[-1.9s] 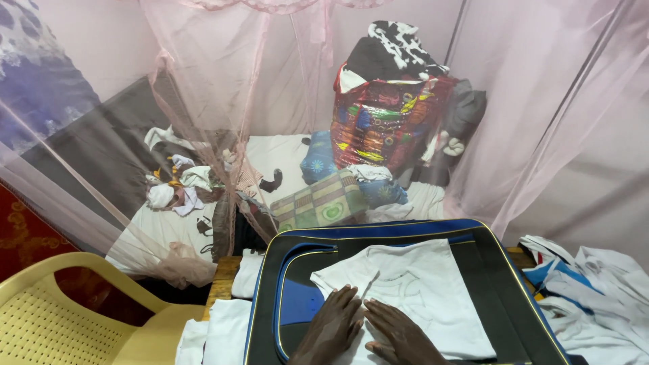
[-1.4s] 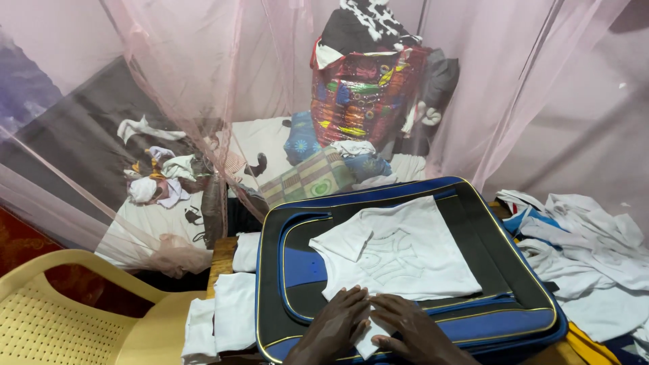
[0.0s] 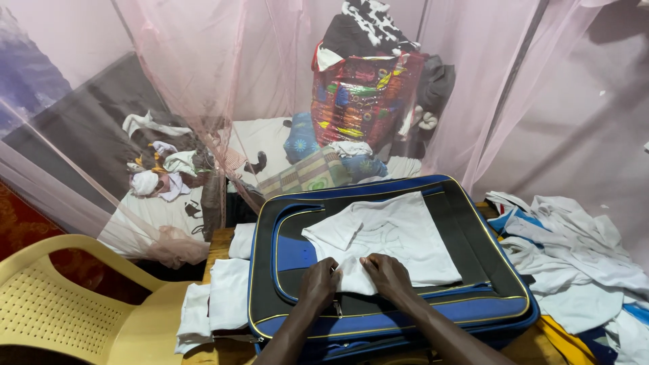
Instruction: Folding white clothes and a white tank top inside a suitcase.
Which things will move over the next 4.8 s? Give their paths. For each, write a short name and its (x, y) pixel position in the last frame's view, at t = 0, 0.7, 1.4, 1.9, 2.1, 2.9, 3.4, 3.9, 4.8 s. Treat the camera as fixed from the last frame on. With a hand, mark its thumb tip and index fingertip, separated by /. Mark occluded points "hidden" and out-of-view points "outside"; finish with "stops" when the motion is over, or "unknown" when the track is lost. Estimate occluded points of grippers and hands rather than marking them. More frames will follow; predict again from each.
small white T-shirt: (383, 243) (383, 241) (378, 240) (374, 239) (372, 238) (378, 232) (375, 228) stops
left hand: (342, 270)/(337, 270) (336, 269)/(335, 264) (350, 294)/(344, 283) (347, 290)/(349, 277) (355, 287)/(356, 275) (344, 259)/(345, 251) (338, 245)/(337, 238) (328, 244)/(330, 239) (329, 236)/(324, 243)
right hand: (361, 261)/(367, 268) (348, 297)/(348, 267) (399, 284)/(395, 272) (423, 281)/(421, 277) (423, 275)/(423, 270) (428, 255)/(421, 245) (421, 229)/(417, 225) (418, 219)/(420, 218) (432, 230)/(441, 230)

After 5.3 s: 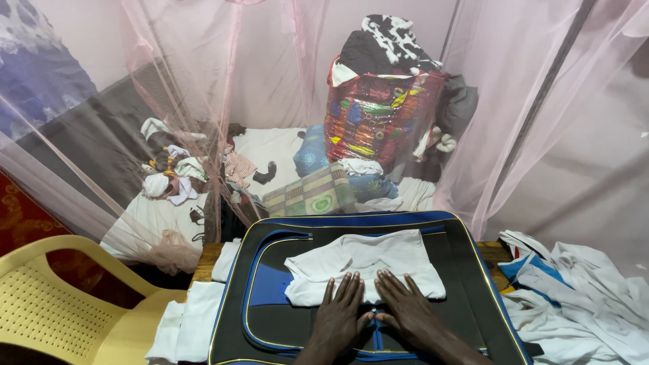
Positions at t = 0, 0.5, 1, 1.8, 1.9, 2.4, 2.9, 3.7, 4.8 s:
small white T-shirt: (365, 266) (363, 265) (367, 272) (368, 272) (368, 275) (365, 277) (360, 277) (367, 281) (338, 281)
left hand: (372, 313)/(360, 281) (371, 309)/(354, 273) (332, 246)/(332, 231) (335, 250)/(337, 244) (336, 257)/(338, 250) (335, 280)/(337, 274) (381, 298)/(374, 270) (409, 259)/(403, 249) (343, 259)/(359, 254)
right hand: (377, 315)/(378, 280) (384, 311)/(391, 274) (399, 240)/(401, 228) (409, 248)/(410, 242) (413, 254)/(412, 246) (421, 280)/(415, 269) (382, 295)/(388, 264) (433, 261)/(442, 255) (370, 266)/(375, 260)

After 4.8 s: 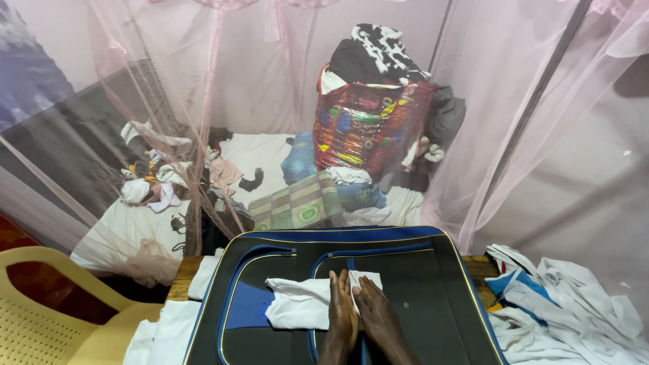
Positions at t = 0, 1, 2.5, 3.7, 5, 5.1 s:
small white T-shirt: (322, 302) (319, 302) (312, 294) (324, 296) (307, 294) (309, 296)
left hand: (327, 279)/(345, 273) (375, 290)/(358, 273) (276, 278)/(299, 267) (309, 278)/(320, 271) (301, 287)/(286, 280) (301, 289)/(287, 280)
right hand: (355, 287)/(362, 280) (376, 297)/(383, 291) (309, 309)/(322, 285) (334, 292)/(342, 284) (311, 296)/(311, 281) (315, 295)/(323, 277)

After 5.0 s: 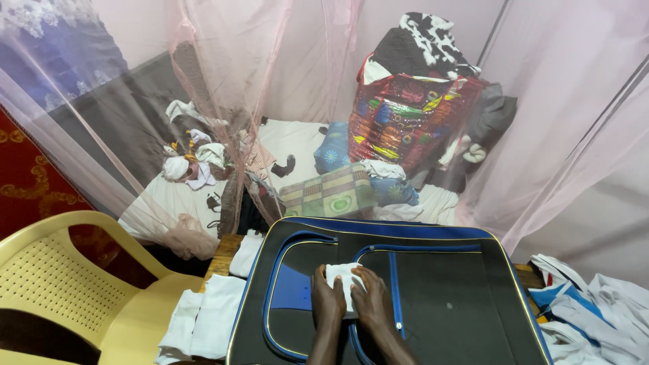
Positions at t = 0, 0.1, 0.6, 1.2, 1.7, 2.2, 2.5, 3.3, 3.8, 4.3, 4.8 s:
small white T-shirt: (345, 284) (346, 285) (345, 286) (338, 291) (341, 294) (316, 307) (288, 308) (202, 278) (241, 246) (257, 247) (259, 249)
left hand: (338, 276)/(323, 267) (338, 278)/(324, 267) (336, 272)/(325, 267) (332, 263)/(338, 275) (337, 271)/(330, 273) (303, 281)/(301, 288) (276, 283)/(276, 292) (196, 263)/(200, 266) (243, 235)/(243, 235) (253, 249)/(249, 236) (252, 257)/(255, 239)
right hand: (350, 286)/(350, 272) (353, 286)/(361, 269) (340, 279)/(350, 284) (337, 282)/(342, 283) (345, 277)/(352, 277) (317, 285)/(318, 288) (297, 283)/(291, 290) (203, 279)/(222, 262) (234, 269)/(253, 252) (242, 268)/(254, 249) (246, 275)/(259, 257)

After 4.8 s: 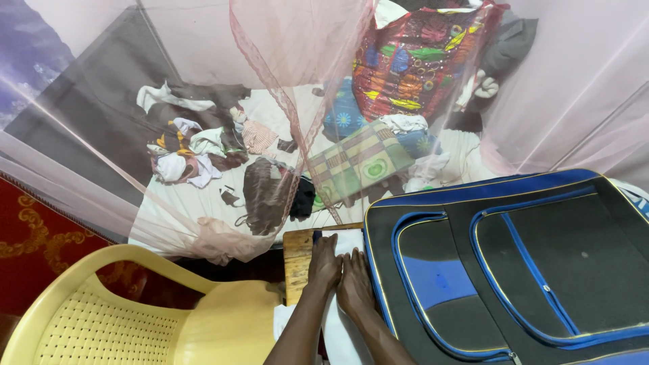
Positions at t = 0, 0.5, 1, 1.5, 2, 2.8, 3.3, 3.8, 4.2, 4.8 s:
left hand: (341, 255)/(335, 234) (344, 244)/(341, 237) (418, 249)/(413, 242) (542, 266)/(529, 259) (642, 250)/(626, 244) outside outside outside outside outside
right hand: (341, 276)/(347, 253) (353, 266)/(359, 240) (443, 262)/(451, 240) (582, 268)/(569, 257) outside outside outside outside outside outside

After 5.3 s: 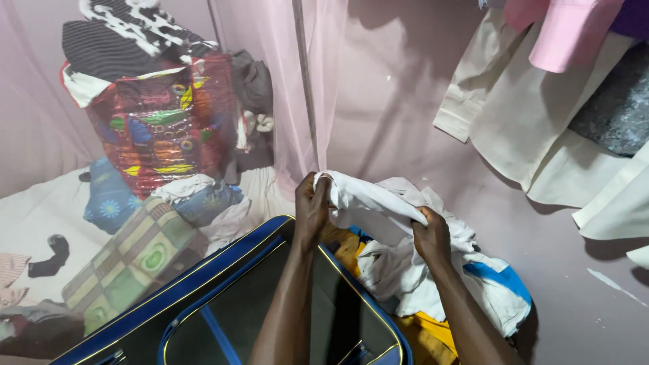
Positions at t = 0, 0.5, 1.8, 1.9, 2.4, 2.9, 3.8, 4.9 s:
crumpled white garment: (375, 208) (268, 234) (237, 325) (241, 319) (233, 343) (224, 318) (216, 291) (212, 357)
left hand: (328, 175)/(336, 184) (152, 205)/(171, 215) (298, 307)/(288, 289) (316, 316)/(303, 288) (304, 298)/(302, 280) (216, 245)/(231, 247) outside (150, 333)/(136, 318)
right hand: (415, 223)/(413, 212) (338, 248)/(330, 235) (336, 296)/(351, 286) (341, 292)/(349, 287) (299, 281)/(298, 277) (256, 309)/(261, 308) (273, 197)/(269, 191) (275, 303)/(275, 288)

